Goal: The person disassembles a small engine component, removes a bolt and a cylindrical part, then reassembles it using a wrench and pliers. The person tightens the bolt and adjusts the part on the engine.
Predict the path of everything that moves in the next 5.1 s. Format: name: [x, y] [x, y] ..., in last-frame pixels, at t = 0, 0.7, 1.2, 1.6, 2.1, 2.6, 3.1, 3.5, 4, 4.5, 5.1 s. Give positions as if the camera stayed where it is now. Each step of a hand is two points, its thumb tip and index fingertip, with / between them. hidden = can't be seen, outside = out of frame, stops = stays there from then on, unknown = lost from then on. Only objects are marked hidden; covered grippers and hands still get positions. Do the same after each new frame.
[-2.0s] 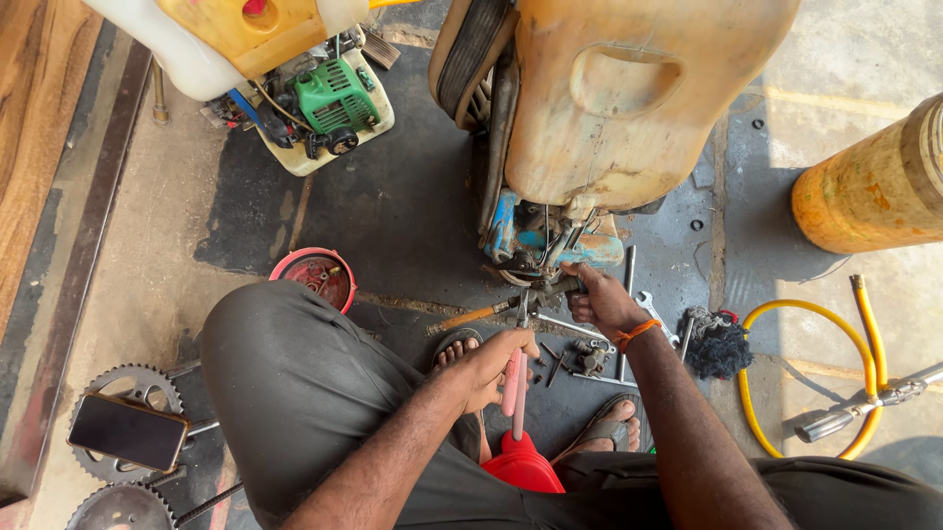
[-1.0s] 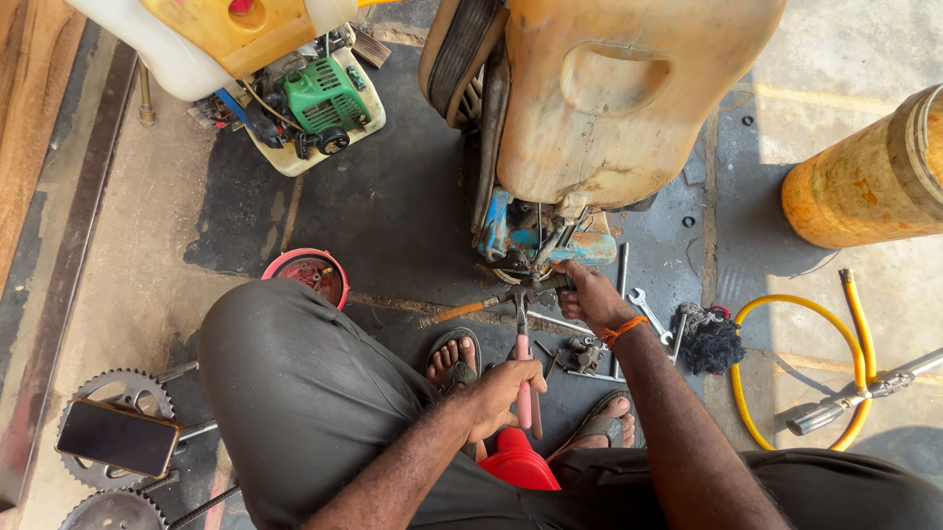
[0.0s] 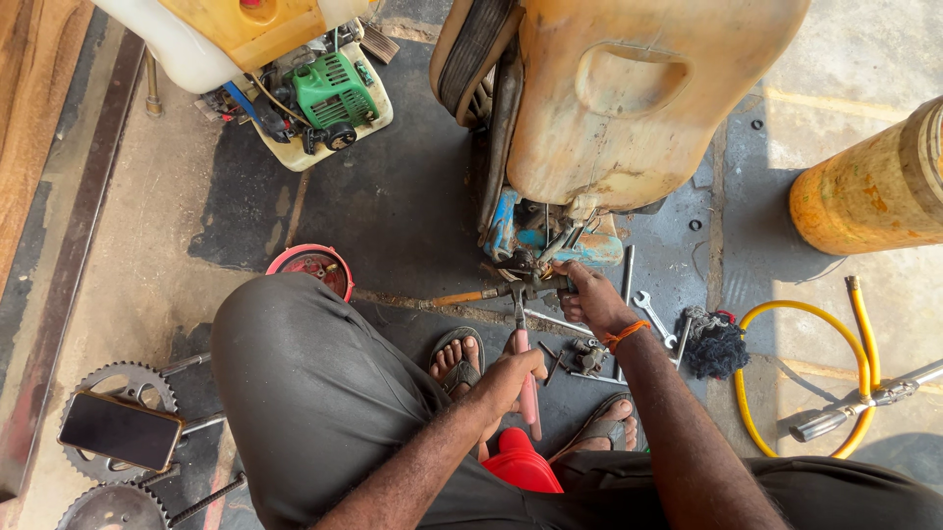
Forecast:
pink-handled pliers: [523, 355] [522, 364] [518, 367] [521, 360] [514, 354] [514, 352] [514, 351] [513, 348] [513, 347] [510, 347] [507, 342]
long T-handle socket wrench: [569, 325] [569, 325] [569, 325] [607, 338] [665, 311] [711, 287] [683, 275] [686, 272] [682, 271] [678, 273] [652, 279]
metal valve assembly with orange hose: [522, 289] [524, 290] [525, 294] [528, 288] [518, 285] [515, 284] [515, 283] [515, 281] [514, 281] [510, 280] [505, 274]
left hand: [543, 372]/[540, 349] [540, 383]/[537, 375] [536, 374]/[535, 385] [535, 376]/[535, 381] [529, 371]/[527, 379] [529, 369]/[529, 380] [530, 370]/[530, 380] [529, 367]/[527, 379] [528, 367]/[526, 382] [520, 366]/[521, 375] [516, 362]/[503, 361]
right hand: [564, 265]/[555, 277] [564, 265]/[556, 279] [626, 273]/[620, 288] [666, 337]/[692, 356] [746, 274]/[737, 302] [859, 250]/[832, 282] [805, 236]/[782, 265] [814, 232]/[788, 263] [802, 228]/[782, 260] [794, 233]/[779, 268] [734, 257]/[736, 286]

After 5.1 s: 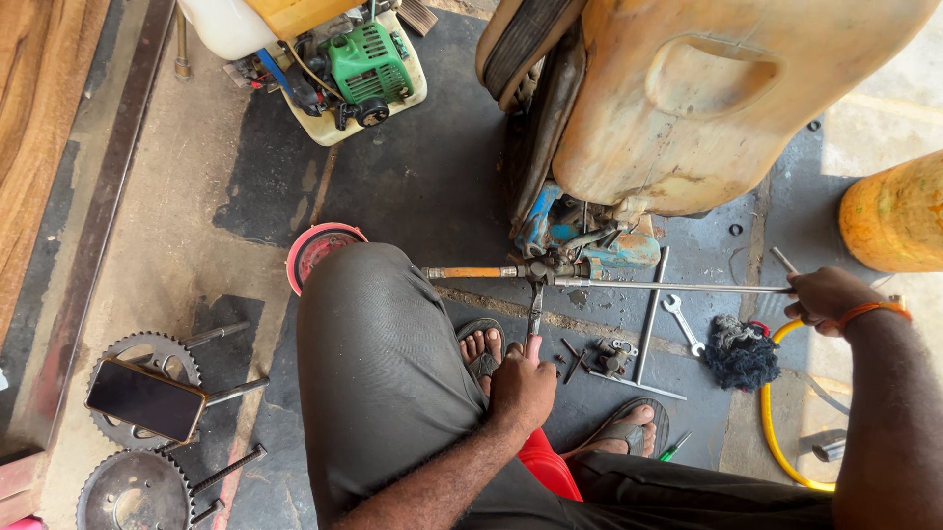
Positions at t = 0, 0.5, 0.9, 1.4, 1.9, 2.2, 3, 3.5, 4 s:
pink-handled pliers: [533, 342] [534, 341] [533, 340] [533, 347] [533, 342] [531, 344] [530, 340] [555, 343] [552, 347]
long T-handle socket wrench: [690, 287] [684, 279] [692, 282] [698, 286] [679, 291] [680, 286] [697, 294] [745, 289] [738, 285]
metal valve assembly with orange hose: [536, 271] [535, 272] [538, 274] [537, 277] [535, 278] [537, 273] [544, 274] [564, 278] [549, 278]
left hand: [542, 363]/[527, 360] [542, 358]/[530, 359] [540, 359]/[530, 358] [541, 361]/[535, 365] [549, 356]/[537, 369] [553, 369]/[544, 370] [556, 345]/[529, 361] [569, 330]/[569, 376] [559, 336]/[563, 378]
right hand: [782, 272]/[779, 302] [777, 254]/[797, 285] [799, 267]/[813, 276] [812, 278]/[816, 285] [777, 277]/[787, 286] [772, 267]/[780, 288] [799, 273]/[811, 299] [850, 259]/[867, 292] [916, 253]/[872, 266]

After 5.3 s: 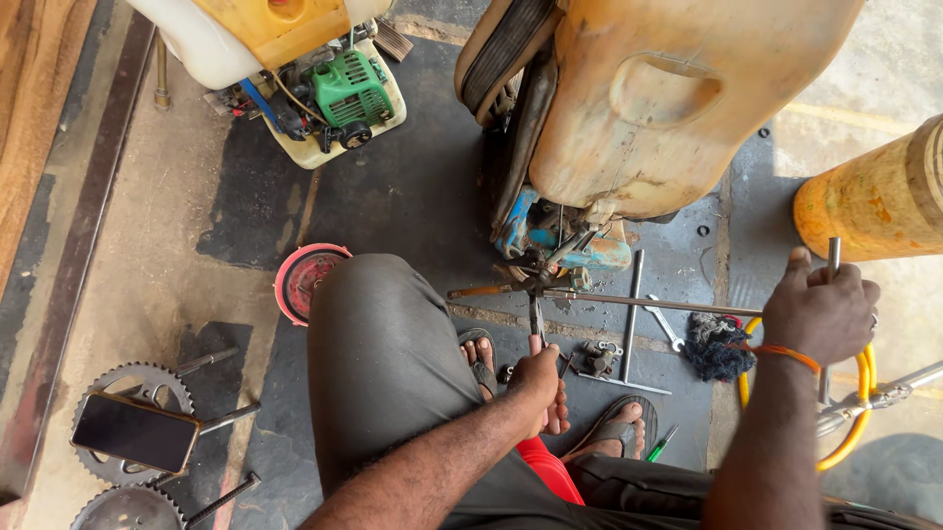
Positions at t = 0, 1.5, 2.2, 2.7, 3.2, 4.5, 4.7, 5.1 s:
long T-handle socket wrench: [693, 306] [716, 297] [784, 310] [753, 278] [756, 271] [761, 260] [753, 266] [752, 244]
right hand: [802, 250]/[820, 284] [882, 258]/[914, 225] outside/[942, 296] outside/[889, 264] [897, 236]/[894, 255] outside [910, 206]/[895, 198] [932, 246]/[912, 214]

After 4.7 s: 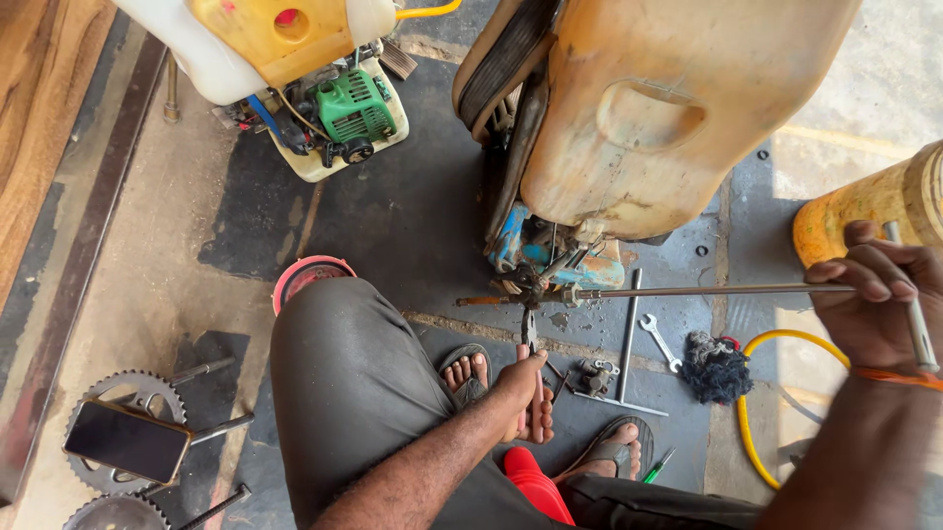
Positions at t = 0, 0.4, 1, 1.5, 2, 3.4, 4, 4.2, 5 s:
long T-handle socket wrench: [744, 290] [744, 268] [745, 282] [743, 288] [744, 289] [769, 299] [705, 279] [701, 277] [694, 282]
right hand: [898, 236]/[883, 226] [922, 275]/[901, 243] [906, 253]/[879, 224] [904, 263]/[881, 239] [930, 284]/[876, 244] outside/[901, 306] [861, 253]/[802, 259] [865, 250]/[810, 255] [803, 250]/[805, 260]

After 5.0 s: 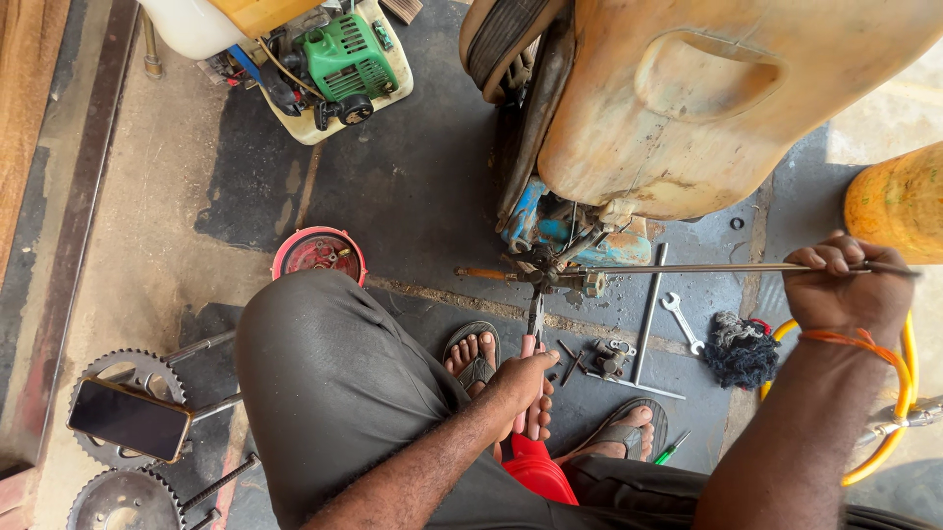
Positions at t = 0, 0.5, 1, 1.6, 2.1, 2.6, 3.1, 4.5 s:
pink-handled pliers: [533, 350] [533, 350] [533, 350] [536, 355] [534, 361] [536, 345] [539, 346] [504, 338]
long T-handle socket wrench: [729, 268] [729, 274] [739, 285] [743, 281] [736, 285] [713, 299] [690, 297] [664, 274]
metal valve assembly with orange hose: [541, 278] [540, 279] [543, 279] [551, 280] [548, 280] [544, 275] [536, 273] [515, 261]
left hand: [553, 356]/[546, 388] [540, 350]/[552, 381] [551, 355]/[547, 383] [553, 363]/[552, 388] [548, 363]/[547, 385] [553, 357]/[556, 388] [552, 353]/[556, 382] [519, 361]/[507, 368]
right hand: [867, 238]/[869, 250] [855, 236]/[847, 239] [867, 262]/[872, 277] [869, 260]/[876, 297] [872, 266]/[868, 287] [802, 303]/[804, 325] [767, 272]/[795, 322] [751, 266]/[757, 313]

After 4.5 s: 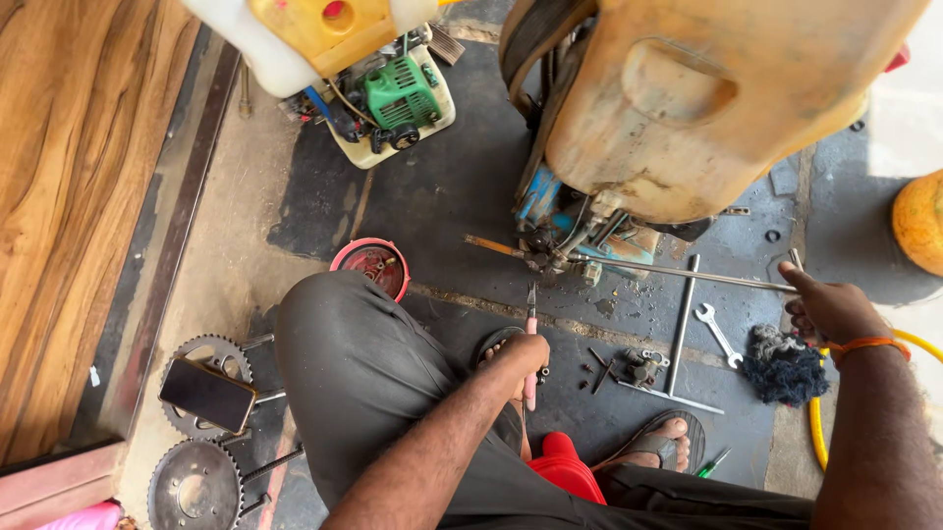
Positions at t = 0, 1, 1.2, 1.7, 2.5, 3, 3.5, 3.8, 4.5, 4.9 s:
pink-handled pliers: [530, 333] [525, 315] [525, 318] [526, 319] [529, 317] [525, 318] [526, 318] [523, 323] [535, 348] [546, 344]
long T-handle socket wrench: [690, 274] [682, 271] [685, 274] [681, 273] [675, 273] [674, 272] [659, 273] [657, 282] [687, 326] [680, 313]
metal valve assembly with orange hose: [541, 261] [535, 259] [535, 258] [534, 259] [535, 258] [538, 259] [534, 257] [533, 260] [552, 280] [555, 276]
left hand: [544, 354]/[533, 363] [524, 333]/[519, 319] [525, 335]/[522, 315] [523, 334]/[521, 314] [538, 322]/[527, 332] [532, 322]/[523, 331] [534, 322]/[521, 336] [529, 328]/[521, 342] [554, 364]/[540, 352] [563, 363]/[528, 349]
right hand: [777, 263]/[787, 311] [770, 262]/[779, 303] [771, 262]/[779, 305] [773, 270]/[772, 301] [751, 265]/[751, 300] [752, 265]/[748, 294] [722, 270]/[738, 296] [715, 278]/[727, 299] [794, 311]/[793, 358] [743, 299]/[754, 347]

